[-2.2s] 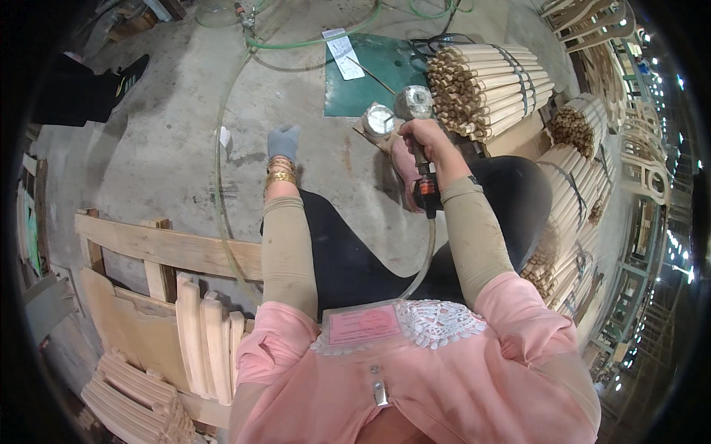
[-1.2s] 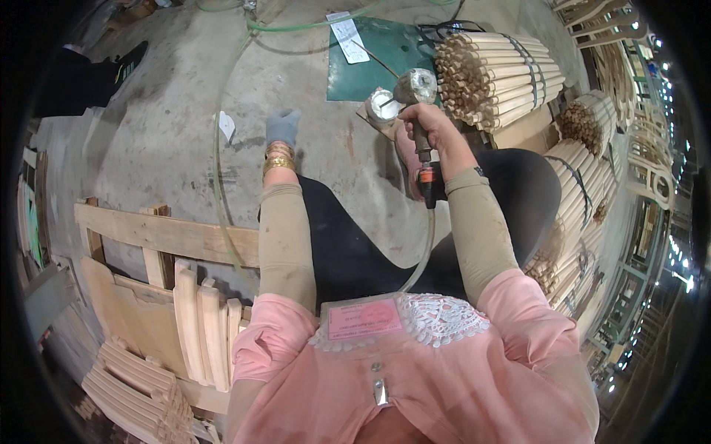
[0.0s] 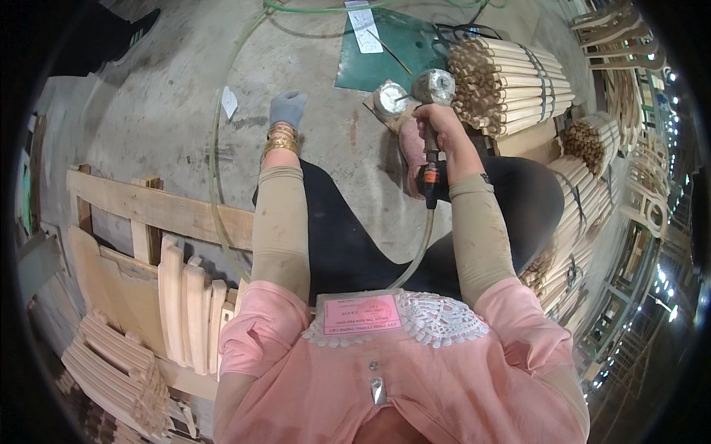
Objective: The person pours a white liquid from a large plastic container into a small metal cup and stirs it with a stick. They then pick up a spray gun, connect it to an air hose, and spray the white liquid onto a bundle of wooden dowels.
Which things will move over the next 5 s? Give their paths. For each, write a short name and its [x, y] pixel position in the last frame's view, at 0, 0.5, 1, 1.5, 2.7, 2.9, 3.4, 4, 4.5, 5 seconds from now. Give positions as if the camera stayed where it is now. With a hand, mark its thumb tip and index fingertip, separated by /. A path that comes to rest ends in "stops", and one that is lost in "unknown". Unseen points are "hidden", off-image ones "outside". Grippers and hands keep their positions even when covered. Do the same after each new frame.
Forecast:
left hand: [304, 94]/[300, 92] [305, 94]/[300, 92] [305, 96]/[300, 92] [302, 94]/[299, 95] [299, 94]/[297, 100] [303, 96]/[300, 103] [304, 95]/[302, 101] [303, 96]/[302, 97] [289, 94]/[285, 91] [303, 98]/[300, 96]
right hand: [415, 111]/[416, 114] [415, 116]/[417, 117] [413, 115]/[415, 118] [413, 112]/[415, 115] [405, 112]/[404, 115] [413, 117]/[414, 120] [413, 110]/[413, 114] [413, 114]/[413, 117] [400, 106]/[401, 111] [405, 115]/[407, 117]

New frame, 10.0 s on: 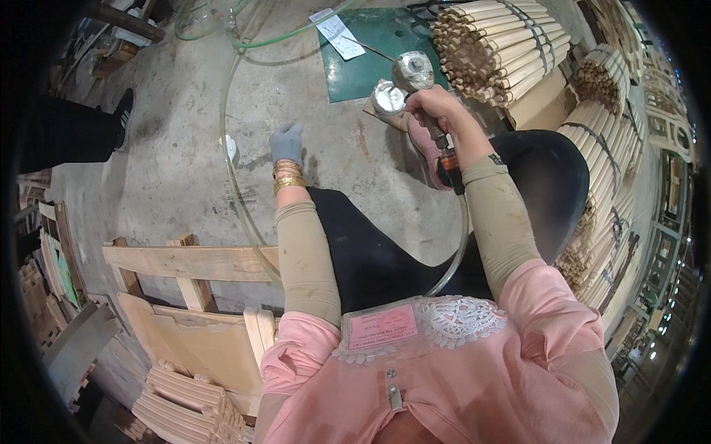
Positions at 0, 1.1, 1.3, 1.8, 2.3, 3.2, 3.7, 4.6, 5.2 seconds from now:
pneumatic drill with mixing rod: [416, 82] [434, 94] [437, 93] [435, 93] [437, 91] [434, 90] stops
left hand: [299, 123]/[296, 121] [443, 61]/[441, 62] [445, 60]/[448, 58] [444, 57]/[445, 58] [446, 56]/[446, 56] [442, 53]/[441, 55] [438, 52]/[439, 55] stops
right hand: [409, 105]/[411, 107] [439, 115]/[439, 116] [444, 110]/[440, 112] [443, 108]/[439, 108] stops

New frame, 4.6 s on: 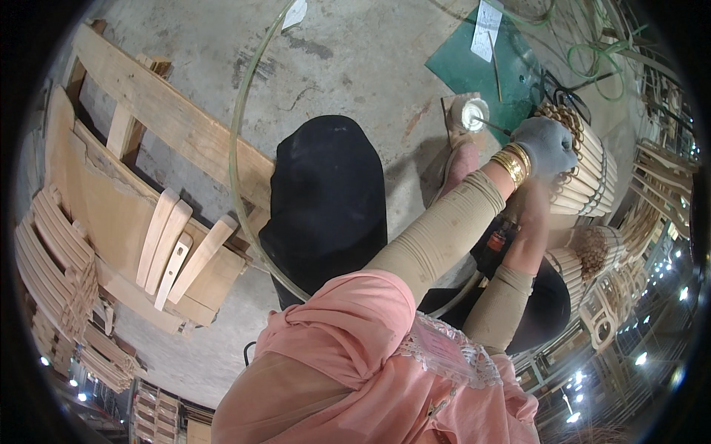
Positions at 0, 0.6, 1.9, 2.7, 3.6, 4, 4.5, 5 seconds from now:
right hand: [523, 176]/[516, 176] [522, 178]/[517, 175] [517, 166]/[516, 155] [520, 175]/[515, 172] [520, 171]/[516, 163] [520, 169]/[516, 162] [517, 169]/[512, 161] [518, 172]/[512, 168]

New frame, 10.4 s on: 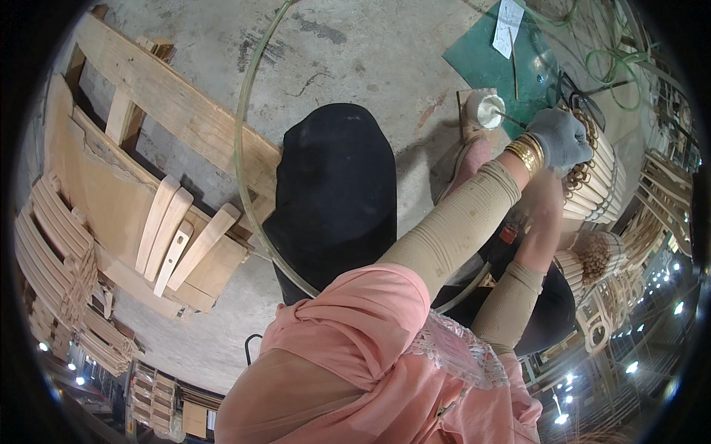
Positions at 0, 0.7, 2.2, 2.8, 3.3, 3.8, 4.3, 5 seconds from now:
right hand: [533, 168]/[529, 161] [533, 165]/[528, 159] [533, 168]/[526, 165] [532, 172]/[524, 170] stops

